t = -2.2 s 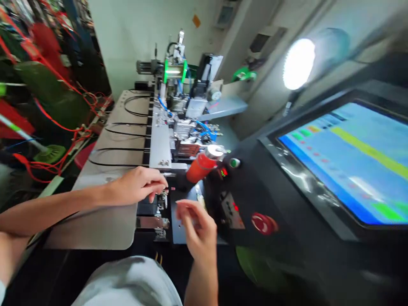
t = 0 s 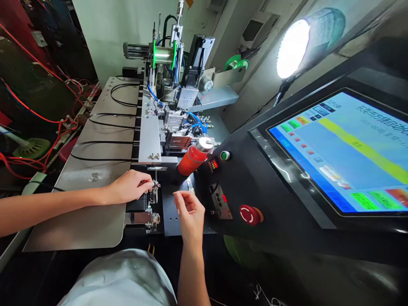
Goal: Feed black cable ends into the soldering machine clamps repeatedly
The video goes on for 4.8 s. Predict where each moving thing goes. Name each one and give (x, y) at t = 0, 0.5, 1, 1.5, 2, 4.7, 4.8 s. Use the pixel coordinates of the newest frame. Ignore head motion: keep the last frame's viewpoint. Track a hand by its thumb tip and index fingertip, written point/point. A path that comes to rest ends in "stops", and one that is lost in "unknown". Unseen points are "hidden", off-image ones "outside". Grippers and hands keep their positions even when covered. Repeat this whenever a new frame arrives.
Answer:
black cable: (54, 188) (56, 187) (56, 186) (56, 185) (64, 171) (53, 187) (54, 190)
left hand: (153, 184)/(148, 192) (154, 183)/(148, 191) (154, 183)/(148, 192) (153, 182)/(148, 188) (147, 188)/(152, 189) (163, 189)/(163, 197) (159, 190)/(162, 197)
right hand: (176, 192)/(174, 197) (173, 193)/(171, 198) (170, 191)/(168, 196) (161, 179)/(163, 190) (161, 180)/(161, 190) (180, 203)/(175, 200) (172, 199)/(169, 197)

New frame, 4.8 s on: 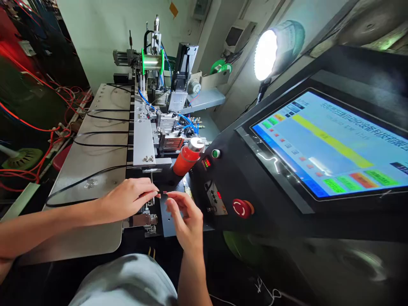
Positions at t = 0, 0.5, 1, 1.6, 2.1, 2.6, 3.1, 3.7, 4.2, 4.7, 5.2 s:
black cable: (48, 199) (48, 196) (53, 193) (57, 190) (63, 190) (59, 187) (60, 186) (52, 183) stops
left hand: (155, 191)/(158, 197) (150, 203)/(143, 219) unknown
right hand: (168, 199)/(165, 197) (155, 213)/(149, 210) (176, 198)/(171, 199) (156, 206)/(162, 216) (162, 192)/(159, 200) (176, 190)/(174, 199) (161, 183)/(160, 193) (157, 181)/(157, 192) (164, 187)/(158, 189) (167, 189)/(159, 183) (190, 204)/(186, 199)

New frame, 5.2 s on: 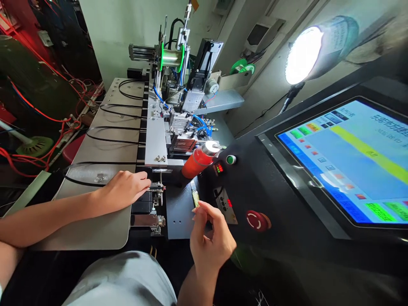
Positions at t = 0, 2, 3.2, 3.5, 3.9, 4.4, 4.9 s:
black cable: (64, 173) (79, 153) stops
black cable: hidden hidden (83, 178) (80, 182) (77, 180) (71, 171) (72, 171)
left hand: (145, 186)/(142, 189) (61, 181)/(52, 184) (168, 208)/(164, 213) (169, 202)/(165, 208) (168, 197)/(162, 203) (160, 185)/(154, 193) (160, 185)/(153, 193)

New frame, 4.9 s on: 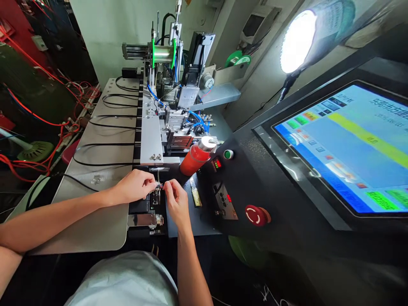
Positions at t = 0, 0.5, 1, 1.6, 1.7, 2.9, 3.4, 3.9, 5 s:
black cable: (61, 174) (62, 173) (64, 169) (63, 169) (63, 169) (59, 167) (59, 167) hidden (70, 187)
left hand: (157, 184)/(151, 192) (152, 185)/(157, 185) (150, 186)/(155, 186) (147, 186)/(144, 189) (147, 185)/(144, 189) unknown
right hand: (166, 182)/(165, 193) (164, 180)/(164, 191) (170, 181)/(168, 192) (177, 187)/(170, 180) (183, 187)/(178, 179) (202, 200)/(196, 194) (204, 201)/(197, 196) (194, 207)/(189, 202) (171, 197)/(166, 206)

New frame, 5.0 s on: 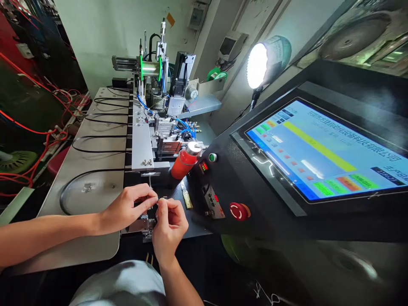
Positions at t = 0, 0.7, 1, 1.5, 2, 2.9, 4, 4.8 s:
black cable: (61, 196) (54, 190) (53, 190) (54, 190) (50, 188) (48, 190) (48, 193) (64, 166)
left hand: (157, 199)/(155, 207) (146, 188)/(142, 197) (146, 189)/(142, 197) (146, 188)/(141, 197) (143, 192)/(150, 193) (135, 191)/(136, 192) (132, 191)/(131, 195) (49, 167)/(45, 169)
right hand: (162, 200)/(158, 209) (172, 196)/(169, 203) (167, 195)/(165, 203) (154, 185)/(157, 197) (155, 184)/(157, 195) (163, 190)/(158, 194) (177, 217)/(171, 213) unknown

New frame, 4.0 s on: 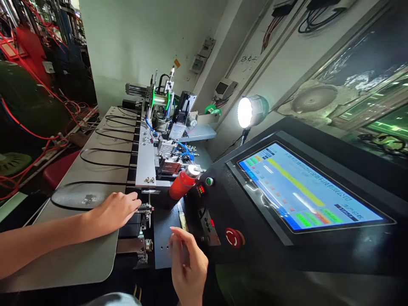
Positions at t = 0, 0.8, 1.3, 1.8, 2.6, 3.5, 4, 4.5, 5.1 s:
black cable: (51, 198) (72, 172) stops
black cable: hidden hidden hidden (15, 196) (53, 216) (48, 216) (47, 214) (47, 212) (50, 206)
left hand: (133, 206)/(131, 210) (54, 172)/(49, 173) (36, 203)/(31, 201) (20, 172)/(27, 176) (158, 222)/(152, 227) (148, 204)/(144, 212) (146, 204)/(143, 212) (148, 204)/(143, 211) (139, 207)/(148, 209)

